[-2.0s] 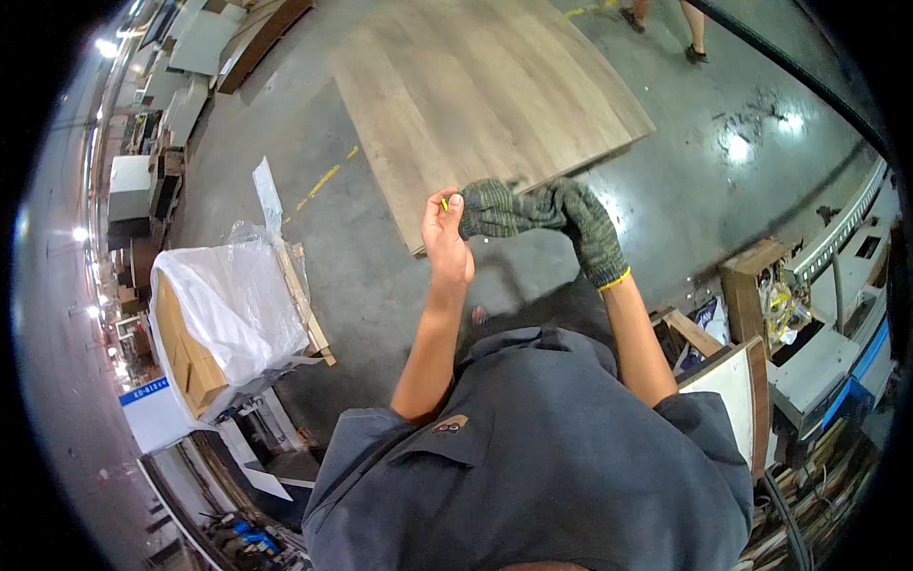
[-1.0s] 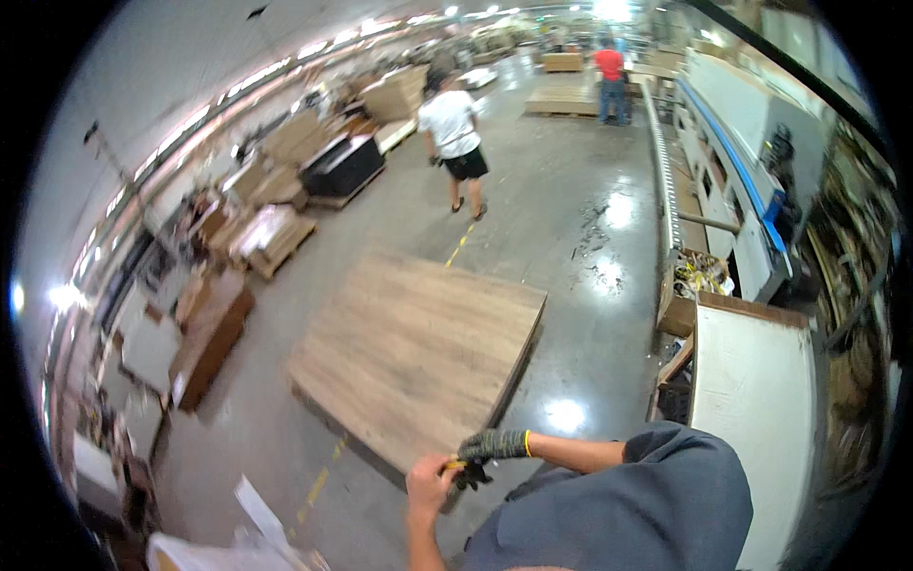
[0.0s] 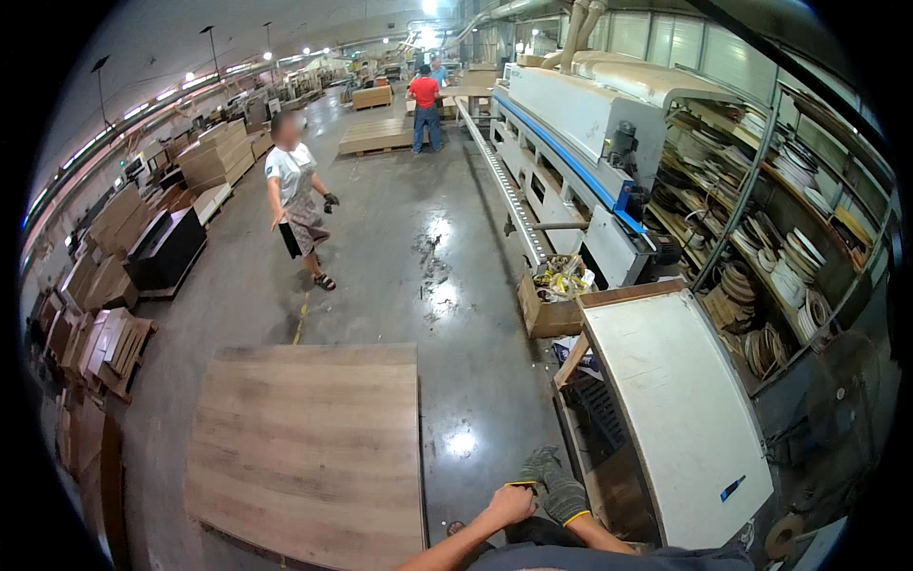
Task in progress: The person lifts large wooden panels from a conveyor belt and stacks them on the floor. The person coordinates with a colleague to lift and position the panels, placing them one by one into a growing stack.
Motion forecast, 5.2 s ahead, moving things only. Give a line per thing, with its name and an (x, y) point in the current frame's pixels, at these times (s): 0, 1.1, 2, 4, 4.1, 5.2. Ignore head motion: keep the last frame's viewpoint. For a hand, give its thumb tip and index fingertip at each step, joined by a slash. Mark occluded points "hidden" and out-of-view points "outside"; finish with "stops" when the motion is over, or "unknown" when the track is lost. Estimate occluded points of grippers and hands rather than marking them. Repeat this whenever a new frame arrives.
left hand: (535, 503)/(524, 494) (546, 412)/(541, 422) (533, 336)/(541, 340) (481, 310)/(480, 304) (477, 314)/(477, 308) (530, 408)/(540, 413)
right hand: (539, 486)/(542, 475) (524, 426)/(525, 420) (541, 358)/(546, 346) (516, 356)/(520, 364) (513, 361)/(515, 368) (522, 441)/(523, 432)

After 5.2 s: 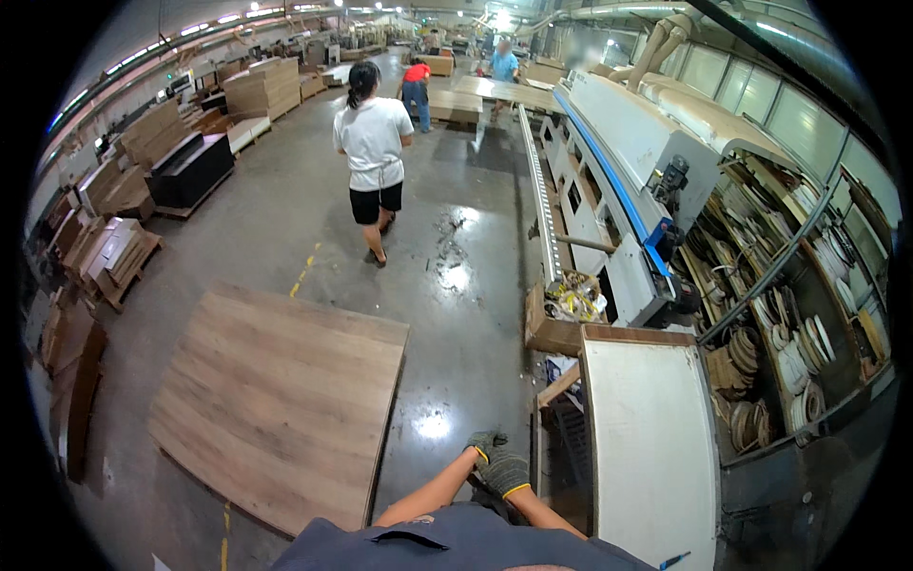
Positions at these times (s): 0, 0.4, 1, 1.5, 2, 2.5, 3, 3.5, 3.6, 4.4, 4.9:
left hand: (505, 431)/(513, 438) (499, 465)/(498, 458) (515, 459)/(513, 449) (537, 450)/(534, 441) (545, 445)/(541, 437) (542, 414)/(536, 401) (525, 398)/(521, 376) (521, 370)/(527, 373) (512, 354)/(522, 354) (535, 311)/(557, 295) (530, 312)/(554, 311)
right hand: (485, 463)/(490, 454) (482, 468)/(478, 459) (496, 462)/(491, 446) (514, 432)/(515, 432) (519, 435)/(521, 425) (525, 420)/(527, 408) (526, 419)/(529, 416) (527, 420)/(527, 416) (533, 410)/(534, 404) (546, 413)/(546, 410) (561, 350)/(556, 349)

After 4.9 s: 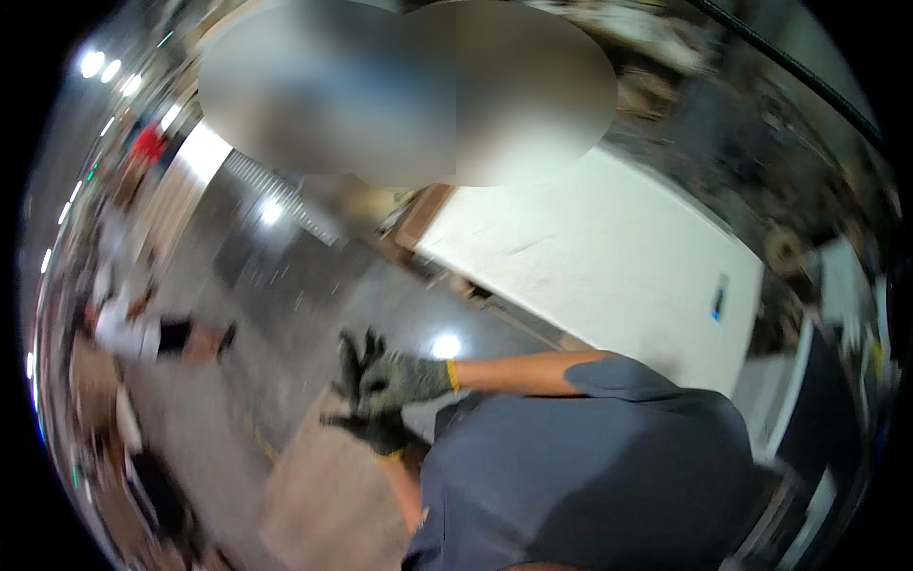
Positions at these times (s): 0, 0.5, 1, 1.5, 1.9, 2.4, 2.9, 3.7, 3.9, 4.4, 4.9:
large wood-grain panel: (185, 186) (185, 186) (185, 186) (185, 186) (185, 186) (185, 186) (185, 186) (303, 197) (291, 196) (290, 230) (315, 290)
left hand: (315, 415)/(329, 359) (391, 375)/(411, 338) (426, 417)/(440, 380) (364, 432)/(345, 379) (348, 424)/(309, 385) (330, 414)/(310, 377) (286, 351)/(303, 330) (294, 340)/(307, 330) (309, 341)/(324, 334) (356, 367)/(367, 354) (380, 385)/(393, 376)
right hand: (373, 410)/(372, 400) (413, 403)/(417, 385) (432, 420)/(425, 402) (396, 393)/(386, 387) (349, 382)/(334, 364) (355, 390)/(347, 384) (385, 324)/(381, 316) (461, 105)/(470, 99) (485, 108)/(492, 103) (487, 115)/(494, 112) (492, 108)/(501, 106)

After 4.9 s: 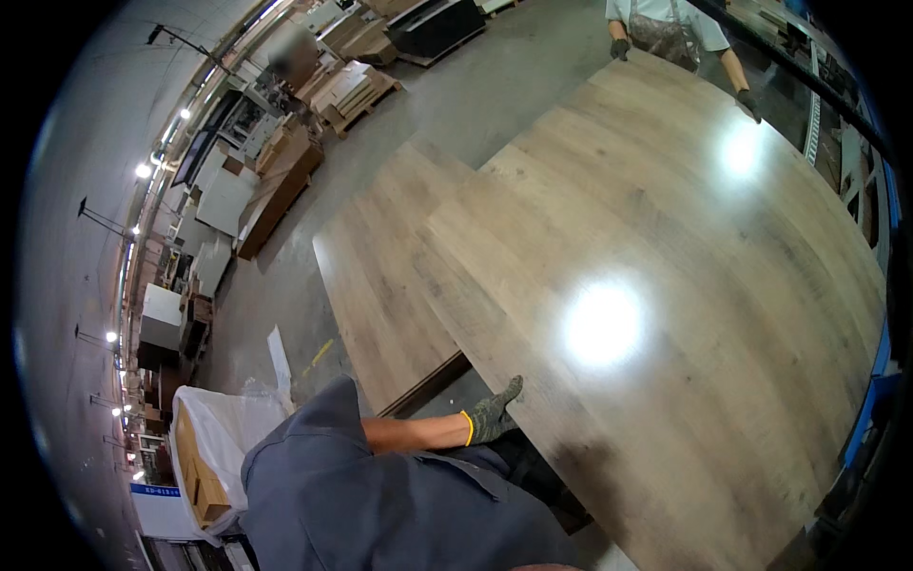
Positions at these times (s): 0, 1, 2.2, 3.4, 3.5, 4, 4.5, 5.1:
large wood-grain panel: (663, 293) (710, 387) (500, 319) (424, 315) (423, 317) (405, 338) (439, 361) (439, 361)
left hand: (523, 379)/(536, 388) (499, 390)/(512, 392) (385, 309)/(395, 305) (391, 331)/(392, 339) (400, 350)/(400, 349) (397, 349)/(400, 337) (408, 425)/(415, 422) (472, 529)/(483, 523)
right hand: (780, 536)/(779, 542) outside (584, 543)/(588, 539) (477, 441)/(483, 450) (472, 438)/(478, 443) (439, 412)/(448, 420) (464, 494)/(479, 494) outside

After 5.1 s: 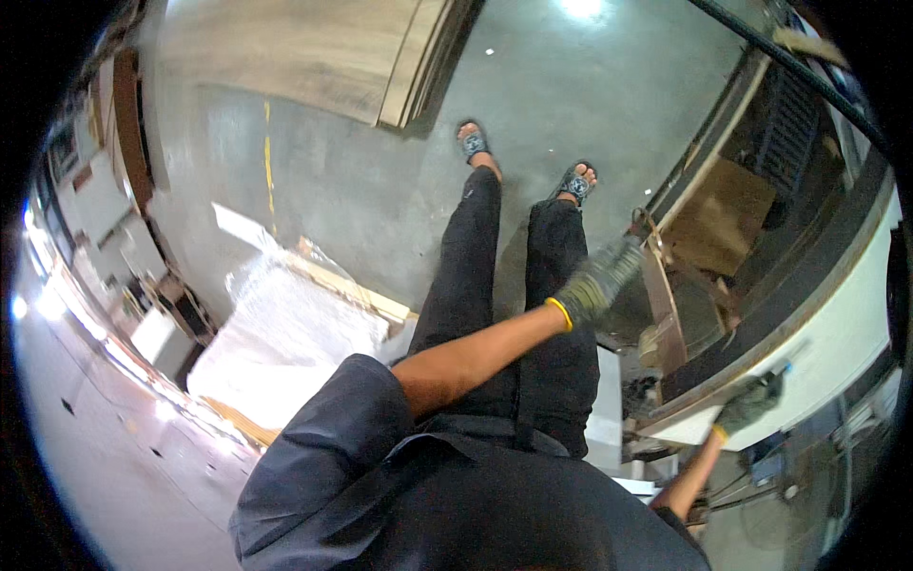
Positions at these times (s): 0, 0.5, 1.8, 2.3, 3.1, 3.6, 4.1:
blue and black utility knife: (779, 371) (378, 196) (377, 146) (416, 131) (741, 410) (753, 431) (756, 450)
left hand: (622, 272)/(634, 252) (405, 176)/(414, 175) (392, 135)/(403, 134) (426, 119)/(434, 126) (648, 367)/(681, 324) (634, 284)/(645, 225) (465, 174)/(459, 165)
right hand: (761, 382)/(776, 377) (417, 159)/(397, 135) (401, 103)/(381, 76) (440, 77)/(424, 51) (739, 348)/(761, 334) (755, 395)/(756, 412) (779, 352)/(797, 368)

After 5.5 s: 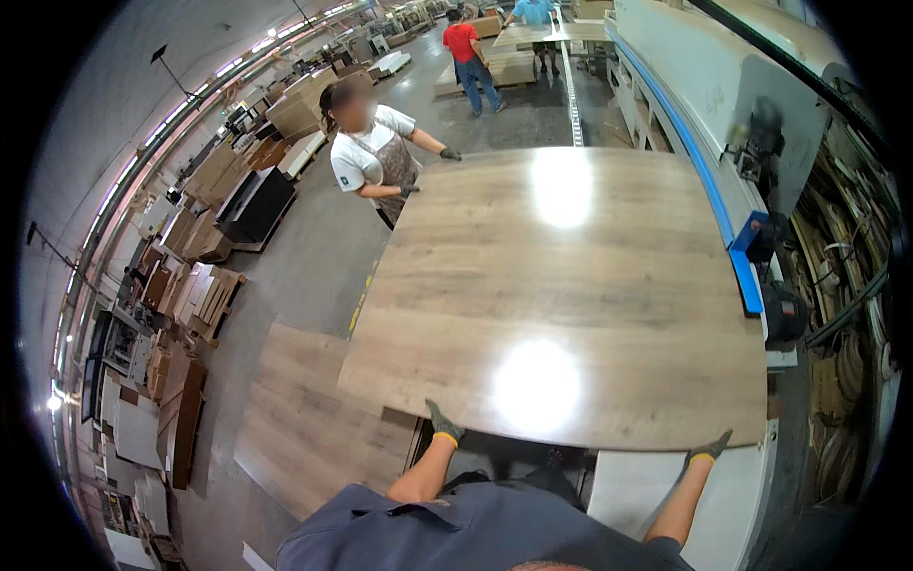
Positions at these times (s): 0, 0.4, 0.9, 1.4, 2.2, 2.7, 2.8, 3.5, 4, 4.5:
large wood-grain panel: (559, 285) (557, 301) (477, 390) (440, 497) outside (346, 570) (359, 569) (323, 516) (365, 495) (376, 495)
left hand: (429, 397)/(452, 390) (418, 444)/(438, 444) (431, 488)/(446, 486) (420, 516)/(437, 513) (374, 522)/(387, 517) (337, 505)/(342, 502) (327, 505)/(337, 503) (331, 489)/(342, 490) (276, 490)/(288, 489) (286, 510)/(294, 518)
right hand: (731, 432)/(718, 421) (714, 486)/(697, 475) (714, 518)/(701, 508) (696, 557)/(688, 542) outside outside outside outside outside outside

